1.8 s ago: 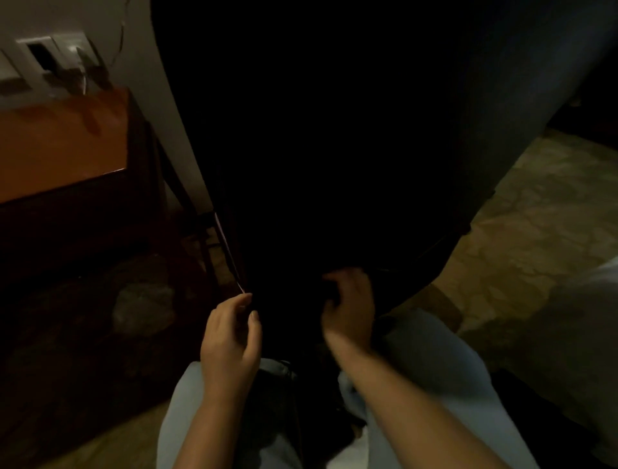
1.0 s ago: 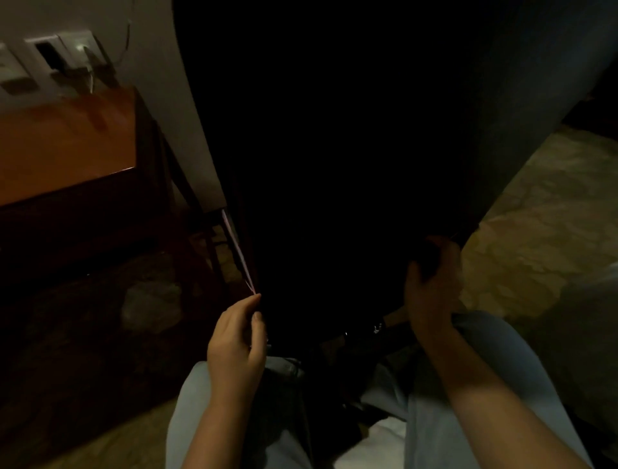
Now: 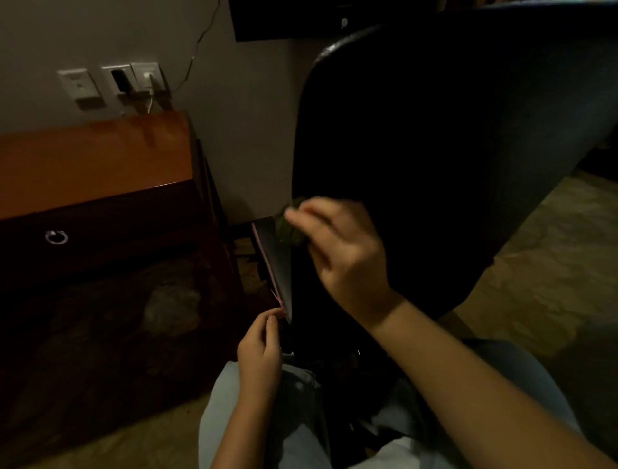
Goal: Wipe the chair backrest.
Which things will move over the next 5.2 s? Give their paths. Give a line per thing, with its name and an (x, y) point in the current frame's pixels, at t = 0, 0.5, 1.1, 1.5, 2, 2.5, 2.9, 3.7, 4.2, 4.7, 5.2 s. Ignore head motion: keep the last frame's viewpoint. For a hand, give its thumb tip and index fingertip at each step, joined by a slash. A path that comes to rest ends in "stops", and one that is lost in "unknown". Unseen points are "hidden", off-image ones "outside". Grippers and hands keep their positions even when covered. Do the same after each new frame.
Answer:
black swivel office chair: (406, 184) (407, 187) (406, 182) (404, 180) (395, 175) (393, 171) (399, 175) (401, 177) (400, 178) (389, 179) (401, 179)
dark green cleaning cloth: (292, 222) (344, 310) (345, 304) (411, 283) (400, 288) (442, 285) (462, 284) (524, 283) (413, 290) (487, 279) (422, 297)
left hand: (272, 319)/(286, 311) (290, 321)/(288, 301) (332, 332)/(314, 290) (324, 340)/(304, 290) (314, 318)/(287, 285) (321, 321)/(297, 274) (336, 321)/(316, 272) (354, 315)/(333, 275) (353, 319)/(331, 277) (349, 320)/(331, 277) (352, 321)/(333, 282)
right hand: (317, 224)/(300, 203) (356, 315)/(337, 298) (344, 311)/(343, 287) (402, 283)/(409, 266) (391, 295)/(395, 276) (435, 289)/(434, 271) (448, 287)/(454, 271) (506, 283)/(519, 269) (410, 291)/(404, 275) (472, 277)/(481, 263) (419, 300)/(412, 282)

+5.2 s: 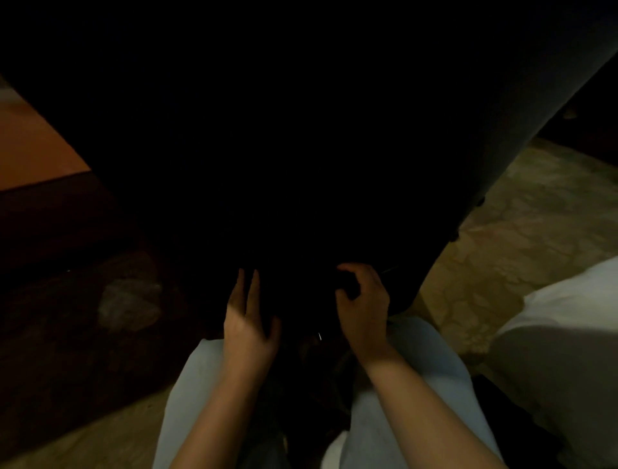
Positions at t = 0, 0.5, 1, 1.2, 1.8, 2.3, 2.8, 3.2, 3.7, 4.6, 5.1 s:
black swivel office chair: (304, 160) (300, 204) (301, 226) (301, 226) (287, 244) (296, 241) (285, 247) (302, 240) (311, 230) (291, 230) (308, 230)
dark green cleaning cloth: (349, 284) (374, 327) (352, 351) (390, 275) outside outside outside outside outside hidden hidden
left hand: (278, 313)/(257, 274) (265, 356)/(257, 330) (246, 356)/(239, 325) (221, 264)/(212, 227) outside/(151, 22) outside/(155, 9) outside/(136, 15) outside outside/(174, 1) outside outside/(92, 32)
right hand: (345, 287)/(339, 269) (364, 331)/(363, 311) (351, 346)/(354, 327) (375, 281)/(376, 260) outside outside outside outside outside outside outside

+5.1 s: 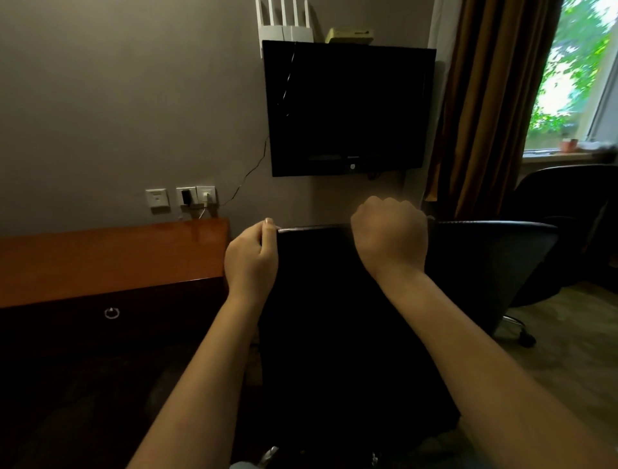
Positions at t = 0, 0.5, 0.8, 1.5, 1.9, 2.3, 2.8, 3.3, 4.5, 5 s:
black swivel office chair: (372, 343) (367, 336) (375, 341) (393, 339) (373, 341) (346, 342) (345, 349) (351, 348) (354, 344) (365, 346)
dark green cleaning cloth: hidden hidden (300, 235) (502, 209) (453, 217) (403, 247) (541, 279) (509, 264) (455, 292) (354, 288)
left hand: (265, 218)/(281, 238) (244, 220)/(258, 211) (276, 223)/(283, 239) (299, 227)/(301, 247) (320, 206)/(316, 225) (329, 206)/(323, 237) (340, 204)/(333, 234) (360, 205)/(352, 228) (330, 200)/(317, 229) (356, 206)/(336, 230)
right hand: (365, 203)/(367, 221) (269, 220)/(280, 229) (293, 230)/(304, 225) (502, 194)/(491, 208) (450, 201)/(447, 219) (390, 229)/(396, 231) (542, 274)/(539, 265) (488, 278)/(507, 252) (438, 282)/(454, 278) (341, 289)/(357, 280)

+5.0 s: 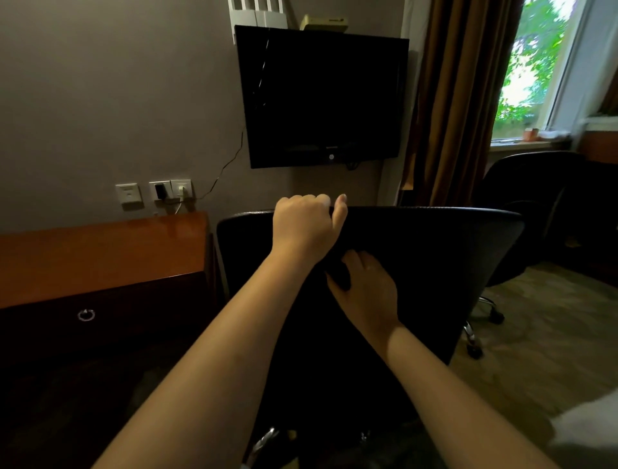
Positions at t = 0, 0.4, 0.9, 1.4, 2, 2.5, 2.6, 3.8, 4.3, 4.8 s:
black swivel office chair: (352, 329) (348, 328) (350, 326) (352, 325) (357, 322) (353, 323) (355, 322) (350, 316) stops
dark green cleaning cloth: (340, 274) (493, 267) (361, 281) (420, 287) (332, 289) (423, 287) (449, 282) (365, 278) (360, 263) (325, 312)
left hand: (339, 192)/(321, 218) (339, 193)/(322, 221) (331, 193)/(315, 219) (336, 194)/(321, 221) (334, 193)/(319, 220) (341, 197)/(325, 213) (343, 197)/(325, 212) (301, 214)/(279, 210) stops
right hand: (327, 276)/(342, 266) (476, 268)/(499, 262) (346, 280)/(362, 273) (404, 284)/(421, 279) (322, 292)/(332, 282) (410, 281)/(422, 275) (430, 275)/(448, 271) (362, 277)/(359, 268) (360, 265)/(353, 251) (325, 320)/(315, 305)

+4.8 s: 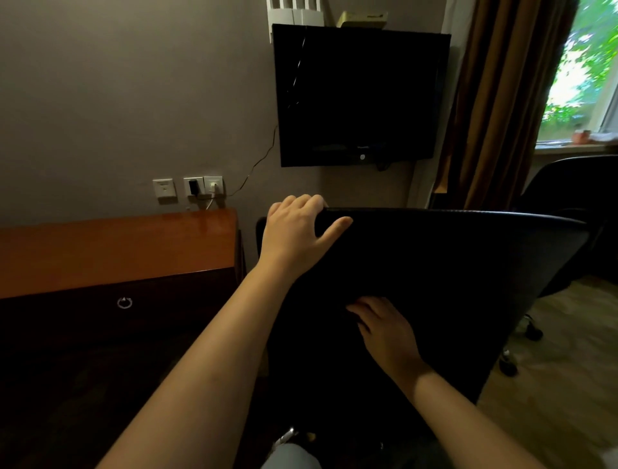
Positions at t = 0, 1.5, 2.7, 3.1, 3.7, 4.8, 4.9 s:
black swivel office chair: (391, 329) (394, 326) (404, 327) (401, 330) (404, 326) (395, 322) (394, 323)
dark green cleaning cloth: (359, 317) (367, 287) (348, 352) (370, 283) (333, 355) (321, 342) (322, 301)
left hand: (346, 216)/(322, 214) (354, 214)/(326, 210) (368, 215)/(341, 212) (377, 216)/(348, 215) (379, 217)/(349, 213) (329, 221)/(311, 230) (330, 220)/(312, 229)
right hand: (359, 326)/(349, 309) (371, 289)/(363, 281) (348, 383)/(335, 360) (364, 277)/(355, 269) (337, 392)/(320, 363) (320, 374)/(307, 347) (316, 308)/(310, 296)

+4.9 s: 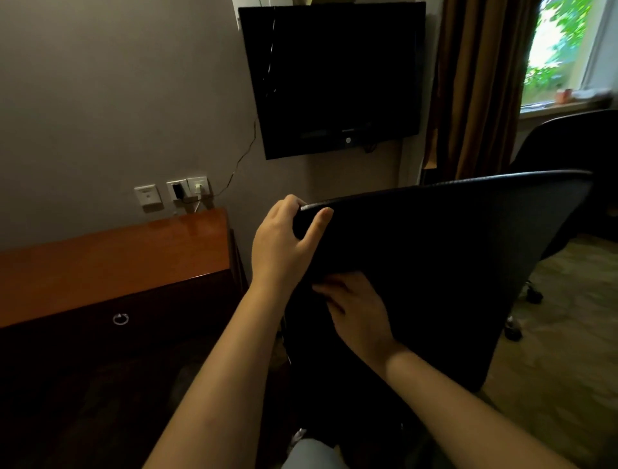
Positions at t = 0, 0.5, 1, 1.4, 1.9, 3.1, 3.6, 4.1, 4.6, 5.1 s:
black swivel office chair: (406, 309) (407, 307) (410, 314) (426, 306) (418, 313) (406, 313) (402, 300) (388, 301) (387, 305) (396, 313)
dark green cleaning cloth: (326, 294) (287, 343) (460, 248) (435, 290) (446, 292) (517, 241) (484, 337) (521, 278) (509, 330) (485, 334)
left hand: (325, 209)/(307, 220) (314, 216)/(297, 222) (328, 216)/(303, 207) (427, 227)/(407, 179) (397, 229)/(384, 186) (381, 228)/(367, 184) (370, 223)/(349, 184) (334, 219)/(308, 186) (333, 221)/(308, 187) (350, 225)/(327, 181)
right hand: (320, 302)/(313, 290) (282, 357)/(279, 350) (457, 246)/(447, 229) (433, 296)/(421, 288) (444, 293)/(429, 286) (512, 239)/(504, 229) (487, 342)/(471, 332) (516, 274)/(509, 266) (508, 329)/(490, 323) (489, 341)/(473, 329)

